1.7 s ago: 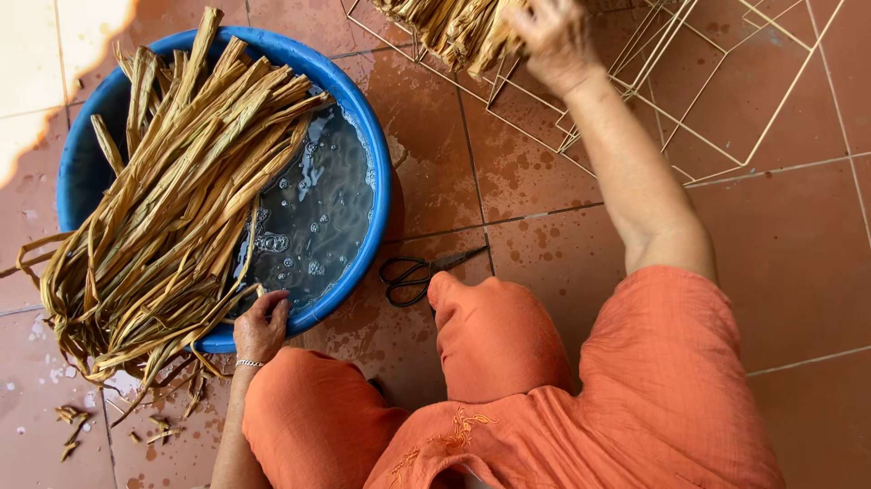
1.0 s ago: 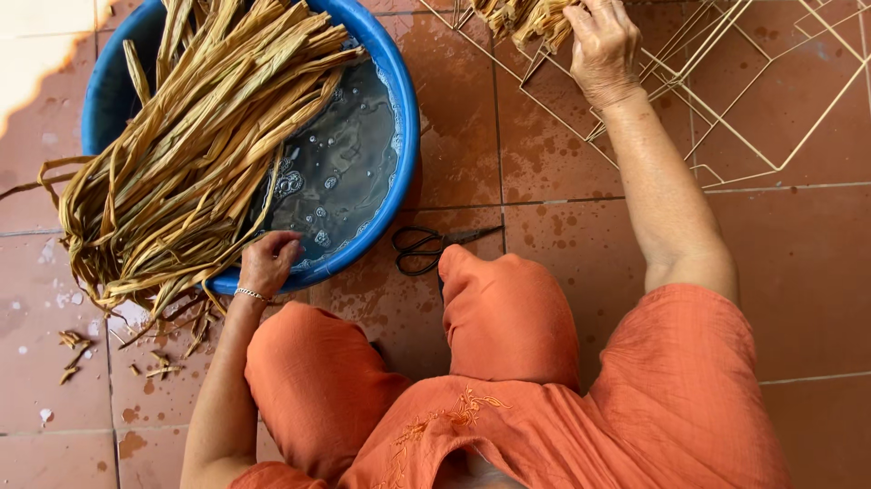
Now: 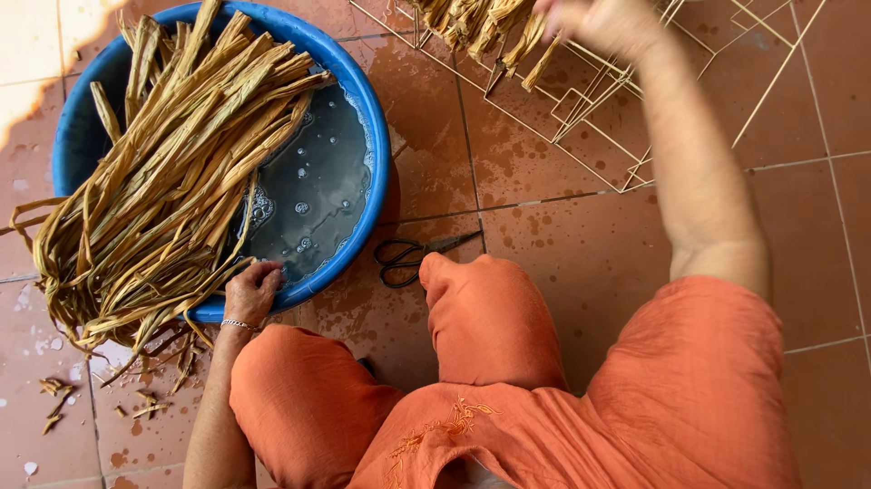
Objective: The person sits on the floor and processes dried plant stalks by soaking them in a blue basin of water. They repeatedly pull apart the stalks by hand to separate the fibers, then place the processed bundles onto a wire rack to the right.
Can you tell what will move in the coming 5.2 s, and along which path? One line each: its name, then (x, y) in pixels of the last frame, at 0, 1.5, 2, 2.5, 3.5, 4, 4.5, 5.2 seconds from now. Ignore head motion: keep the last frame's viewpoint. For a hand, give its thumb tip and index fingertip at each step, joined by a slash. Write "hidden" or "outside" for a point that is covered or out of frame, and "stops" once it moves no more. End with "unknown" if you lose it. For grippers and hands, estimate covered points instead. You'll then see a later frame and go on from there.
thick bundle of dried stalks: (483, 24) (483, 24) outside outside stops
small bunch of long stalks: hidden hidden hidden hidden (370, 137) (349, 182) (354, 172) (359, 157)
left hand: (276, 272)/(279, 265) (274, 268)/(277, 262) (286, 262)/(289, 256) (289, 256)/(292, 250) (356, 179)/(353, 180) (345, 212)/(333, 204) (357, 158)/(367, 172) (354, 182)/(358, 191)

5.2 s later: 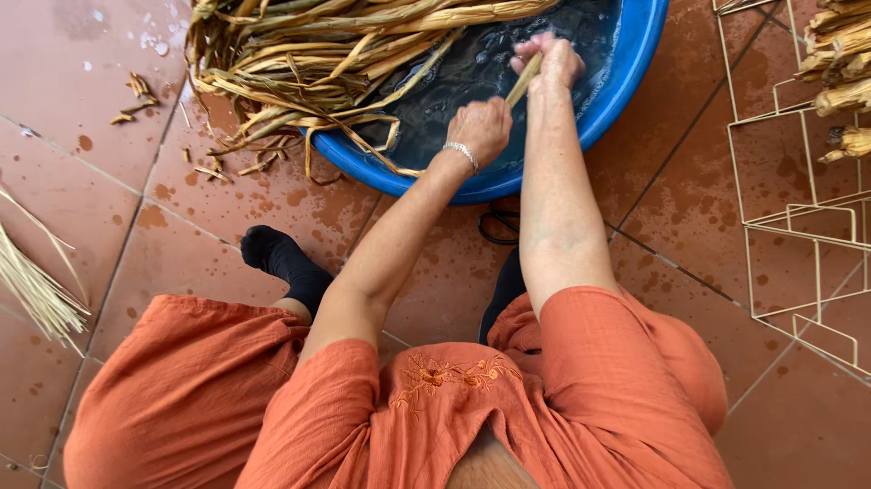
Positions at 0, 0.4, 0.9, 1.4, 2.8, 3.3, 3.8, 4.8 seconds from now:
small bunch of long stalks: (524, 79) (512, 110) (500, 106) (521, 71) (514, 75) (542, 65) (545, 84) (485, 108)
left hand: (506, 106)/(497, 116) (470, 154)/(459, 160) (476, 77)/(472, 50) (477, 117)/(477, 114) (510, 84)/(506, 104) (517, 97)/(502, 105) (467, 119)/(459, 127) (418, 110)/(426, 103)
right hand: (544, 37)/(539, 36) (565, 39)/(565, 39) (571, 32)/(559, 39) (544, 28)/(541, 32) (527, 46)/(512, 53) outside outside (502, 120)/(497, 97)

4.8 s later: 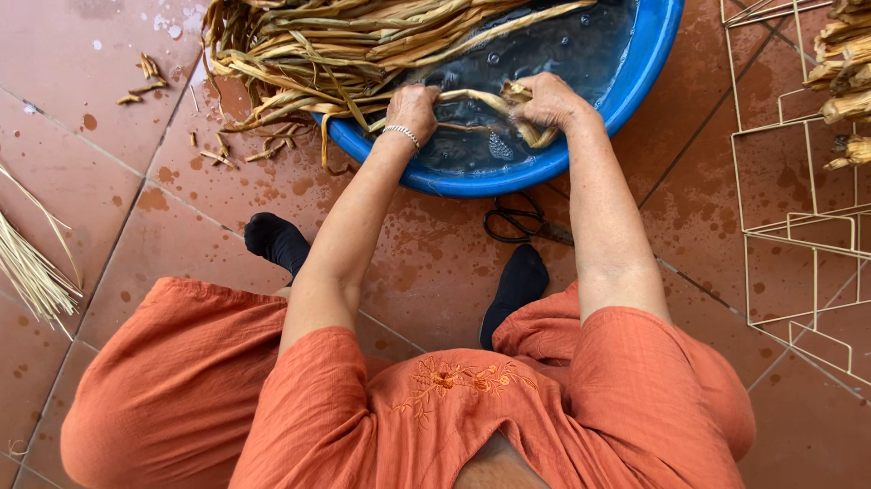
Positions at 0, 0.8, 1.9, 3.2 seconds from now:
small bunch of long stalks: (497, 106) (546, 108) (545, 101) (527, 93)
left hand: (430, 106)/(439, 99) (506, 103)/(503, 98) (530, 65)/(529, 72) (448, 138)/(456, 132)
right hand: (513, 119)/(509, 96) (570, 46)/(561, 49) (540, 42)/(539, 38) (599, 15)/(585, 32)

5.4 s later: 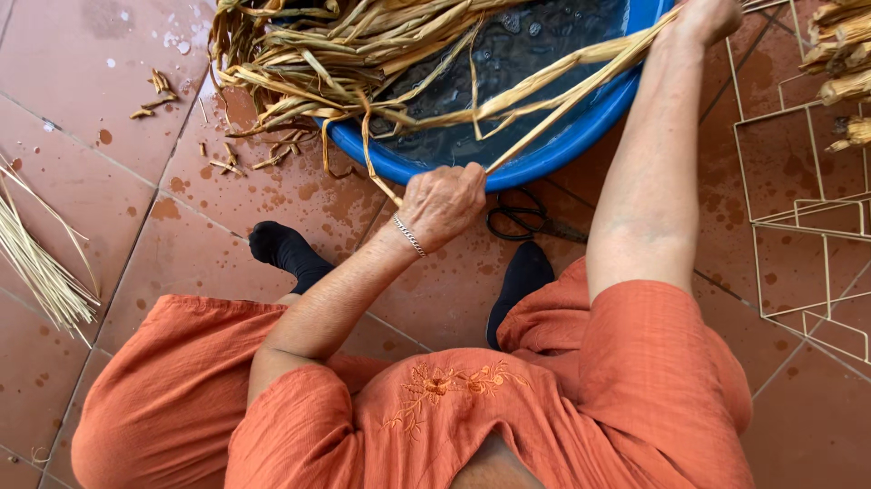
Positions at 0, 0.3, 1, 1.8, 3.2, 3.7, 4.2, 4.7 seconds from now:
small bunch of long stalks: (572, 84) (548, 73) (535, 88) (541, 89) (546, 44) (533, 85) (546, 92) (538, 94)
left hand: (478, 173)/(465, 187) (411, 140)/(417, 132) (465, 51)/(466, 41) (500, 64)/(499, 67) (523, 64)/(518, 66) (496, 40)/(496, 8) (425, 13)/(420, 2) (440, 31)/(440, 36)

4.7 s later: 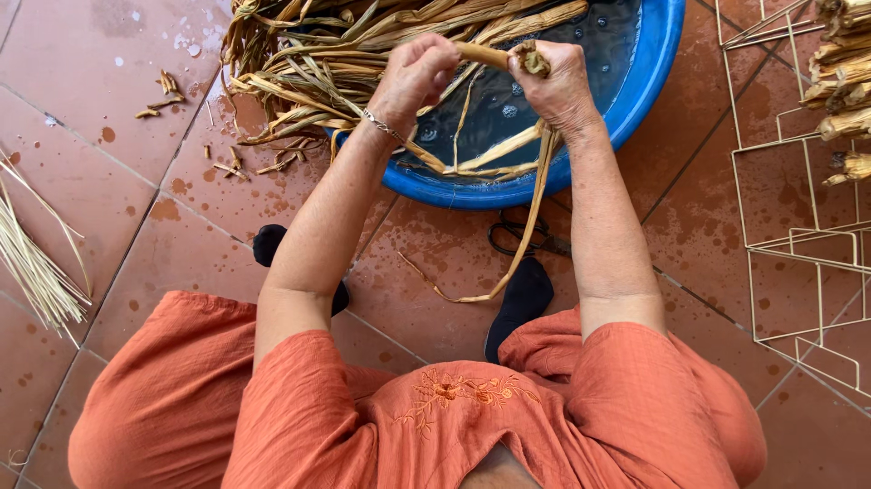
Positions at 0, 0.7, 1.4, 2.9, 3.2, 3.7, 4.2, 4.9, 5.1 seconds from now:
small bunch of long stalks: (547, 125) (550, 122) (544, 124) (565, 113) (543, 105) (542, 111) (535, 131) (534, 113) (535, 115)
left hand: (454, 61)/(455, 65) (472, 64)/(470, 80) (507, 82)/(506, 53) (455, 54)/(456, 43) (482, 101)/(485, 84) (475, 139)/(481, 133) (483, 57)/(481, 38) (529, 87)/(528, 88) (537, 73)/(538, 90)
right hand: (509, 59)/(510, 59) (515, 56)/(512, 56) (507, 65)/(508, 59) (583, 6)/(579, 8) (573, 27)/(549, 37) (615, 25)/(601, 36) (573, 53)/(568, 63) (548, 42)/(555, 47) (536, 55)/(535, 60)

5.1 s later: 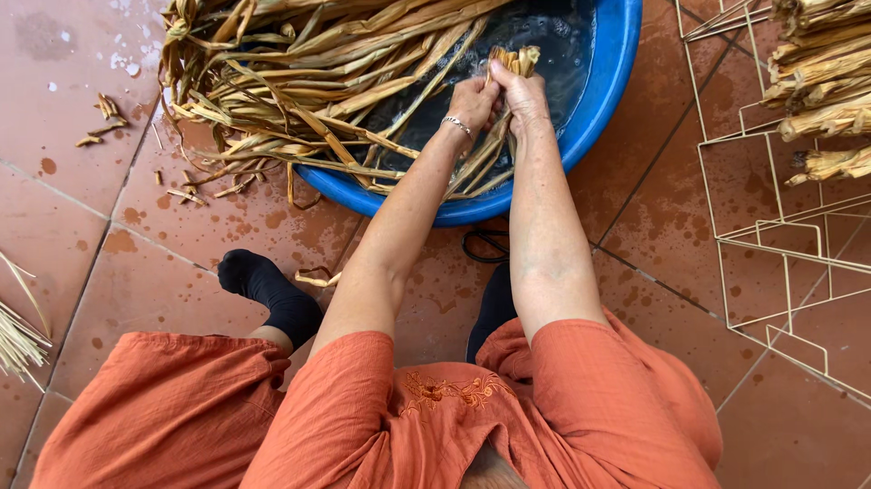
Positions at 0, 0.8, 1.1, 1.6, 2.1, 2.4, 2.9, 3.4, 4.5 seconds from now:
small bunch of long stalks: (501, 122) (501, 129) (494, 127) (491, 145) (492, 158) (499, 153) (491, 153) (492, 153) (509, 136)
left hand: (500, 80)/(502, 97) (472, 147)/(467, 151) (446, 161)/(439, 169) (447, 118)/(449, 104) (389, 95)/(385, 91) (396, 105)/(399, 108) (408, 92)/(402, 83) (436, 113)/(434, 117) (414, 115)/(422, 102)
right hand: (497, 62)/(497, 67) (534, 66)/(532, 67) (537, 59)/(534, 62) (457, 87)/(457, 82) (447, 117)/(441, 109) (458, 100)/(458, 101) (447, 116)/(447, 111) (450, 107)/(452, 105) (533, 55)/(539, 56)

